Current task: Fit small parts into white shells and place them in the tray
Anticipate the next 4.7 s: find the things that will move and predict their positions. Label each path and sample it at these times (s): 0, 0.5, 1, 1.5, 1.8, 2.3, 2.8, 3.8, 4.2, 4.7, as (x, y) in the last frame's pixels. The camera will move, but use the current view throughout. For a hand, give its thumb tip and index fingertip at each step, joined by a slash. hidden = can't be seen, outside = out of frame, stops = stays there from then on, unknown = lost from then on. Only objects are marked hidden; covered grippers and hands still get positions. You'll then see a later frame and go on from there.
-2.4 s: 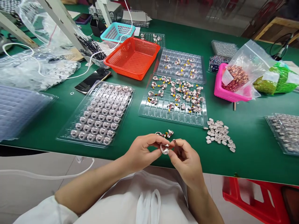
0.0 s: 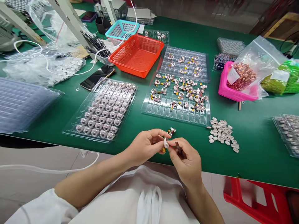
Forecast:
metal tweezers: (179, 149) (178, 149) (175, 149) (176, 148) (177, 149) (179, 142) (177, 140) (175, 146) (170, 149) (169, 159)
left hand: (170, 145)/(170, 140) (172, 145)/(172, 140) (171, 149)/(166, 142) (171, 141)/(166, 140) (171, 143)/(166, 140) (167, 144)/(170, 141) (161, 141)/(167, 142) (160, 141)/(165, 140) (165, 144)/(165, 141) (167, 142)/(168, 144)
right hand: (170, 147)/(167, 146) (170, 146)/(166, 146) (170, 150)/(167, 152) (169, 146)/(166, 145) (170, 147)/(166, 147) (170, 144)/(171, 145) (168, 140)/(168, 145) (168, 143)/(164, 143) (170, 146)/(163, 146) (170, 154)/(163, 150)

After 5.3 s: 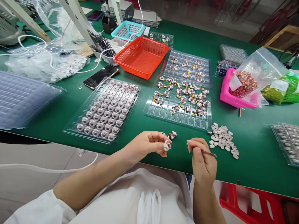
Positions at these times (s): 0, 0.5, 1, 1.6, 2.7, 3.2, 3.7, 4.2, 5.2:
white earbud shell with wired components: (167, 145) (168, 141) (168, 143) (167, 144) (167, 145) (167, 147) (169, 147) (172, 146) (169, 154)
metal tweezers: (202, 151) (207, 165) (196, 164) (195, 161) (193, 158) (188, 150) (184, 152) (185, 149) (183, 149)
left hand: (172, 147)/(170, 144) (171, 142)/(171, 138) (171, 145)/(172, 140) (169, 145)/(171, 140) (167, 143)/(171, 141) (169, 146)/(172, 146) (171, 144)/(173, 147) (174, 147)/(177, 145) (171, 153)/(177, 149)
right hand: (195, 148)/(186, 143) (197, 159)/(194, 153) (184, 159)/(185, 153) (185, 157)/(186, 152) (183, 156)/(182, 151) (188, 147)/(183, 148) (171, 151)/(170, 147) (173, 147)/(173, 147) (171, 152)/(176, 153)

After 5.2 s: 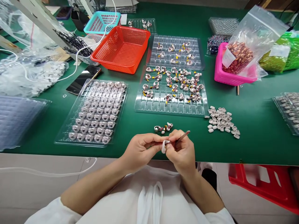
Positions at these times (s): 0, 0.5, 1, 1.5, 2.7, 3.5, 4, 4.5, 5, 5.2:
white earbud shell with wired components: (164, 146) (163, 141) (164, 139) (164, 141) (164, 145) (170, 142) (168, 143) (164, 142) (160, 136) (164, 139)
metal tweezers: (179, 139) (176, 135) (178, 136) (181, 138) (180, 140) (183, 135) (181, 136) (180, 136) (204, 146) (210, 158)
left hand: (166, 145)/(171, 141) (165, 140)/(170, 137) (167, 138)/(168, 136) (164, 140)/(169, 136) (162, 143)/(168, 141) (165, 142)/(174, 136) (164, 141)/(172, 138) (165, 141)/(166, 139) (163, 137)/(162, 137) (167, 138)/(167, 138)
right hand: (166, 144)/(171, 144) (165, 141)/(167, 141) (166, 141)/(166, 143) (167, 143)/(168, 145) (168, 144)/(170, 142) (171, 138)/(173, 137) (169, 140)/(171, 137) (171, 139)/(168, 140) (190, 142)/(185, 136) (194, 152)/(194, 146)

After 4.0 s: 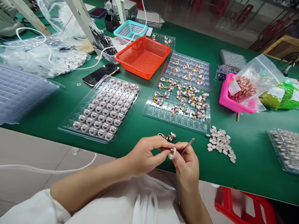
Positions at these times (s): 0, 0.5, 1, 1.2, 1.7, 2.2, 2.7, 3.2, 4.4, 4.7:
white earbud shell with wired components: (172, 153) (168, 152) (166, 145) (170, 148) (170, 148) (169, 149) (168, 154) (171, 154) (181, 152) (175, 149)
metal tweezers: (185, 149) (184, 149) (204, 163) (211, 176) (203, 171) (201, 160) (207, 168) (193, 210) (215, 156) (208, 157)
left hand: (169, 150)/(177, 149) (170, 150)/(171, 149) (169, 147)/(168, 146) (173, 148)/(172, 149) (174, 148)/(172, 147) (173, 148)/(172, 147) (171, 153)/(171, 153) (176, 154)/(172, 154) (184, 153)/(182, 156) (178, 148)/(179, 149)
right hand: (172, 151)/(174, 148) (175, 150)/(171, 150) (191, 156)/(187, 150) (196, 168)/(199, 162) (189, 166)/(192, 161) (189, 157)/(189, 153) (188, 165)/(183, 161) (179, 177)/(168, 178) (209, 150)/(209, 150) (200, 153)/(201, 154)

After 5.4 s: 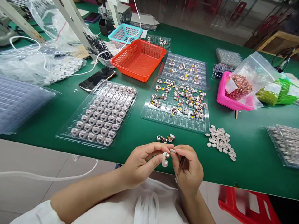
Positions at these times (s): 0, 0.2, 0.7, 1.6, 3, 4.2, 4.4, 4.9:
white earbud shell with wired components: (165, 159) (164, 153) (167, 156) (168, 158) (172, 159) (172, 163) (173, 161) (174, 154)
metal tweezers: (180, 168) (181, 164) (189, 160) (191, 160) (191, 160) (189, 169) (183, 169) (178, 163)
small white plastic cap: (173, 151) (172, 152) (171, 156) (171, 157) (173, 158) (173, 160) (175, 158) (174, 151)
left hand: (167, 155)/(171, 156) (168, 150)/(171, 150) (174, 153)/(171, 152) (173, 157)/(174, 153) (168, 158)/(181, 153) (174, 161)/(173, 156) (175, 159)/(175, 155) (175, 153)/(174, 149)
right hand: (173, 155)/(176, 152) (172, 156)/(173, 153) (173, 158)/(174, 155) (171, 159)/(175, 157) (174, 159)/(175, 158) (180, 161)/(174, 163) (181, 160)/(174, 162) (172, 160)/(175, 149)

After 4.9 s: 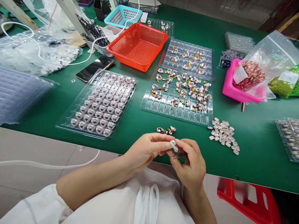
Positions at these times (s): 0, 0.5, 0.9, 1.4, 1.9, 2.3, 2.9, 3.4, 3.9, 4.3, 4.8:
white earbud shell with wired components: (174, 146) (175, 148) (175, 147) (174, 148) (173, 149) (174, 148) (174, 148) (170, 156) (169, 161) (166, 162) (165, 166)
metal tweezers: (178, 156) (183, 163) (183, 164) (175, 166) (175, 165) (182, 163) (177, 162) (186, 152) (184, 158) (181, 160) (175, 163)
small white plastic cap: (174, 143) (175, 145) (175, 145) (174, 146) (174, 146) (175, 146) (175, 146) (172, 153) (171, 158) (169, 158) (168, 161)
left hand: (175, 145)/(174, 141) (176, 148)/(175, 143) (176, 147)/(174, 142) (173, 150)/(176, 143) (172, 150)/(177, 144) (172, 150)/(176, 144) (175, 150)/(177, 143) (175, 156)/(175, 148) (173, 161)/(173, 148) (171, 160)/(172, 150) (171, 165)/(174, 151)
right hand: (172, 152)/(175, 141) (173, 149)/(175, 143) (174, 149)/(175, 143) (174, 150)/(175, 144) (173, 151)/(174, 144) (173, 152)/(174, 144) (174, 152)/(173, 144) (174, 156)/(173, 151) (172, 160)/(169, 157) (171, 159)/(167, 159) (168, 165)/(161, 159)

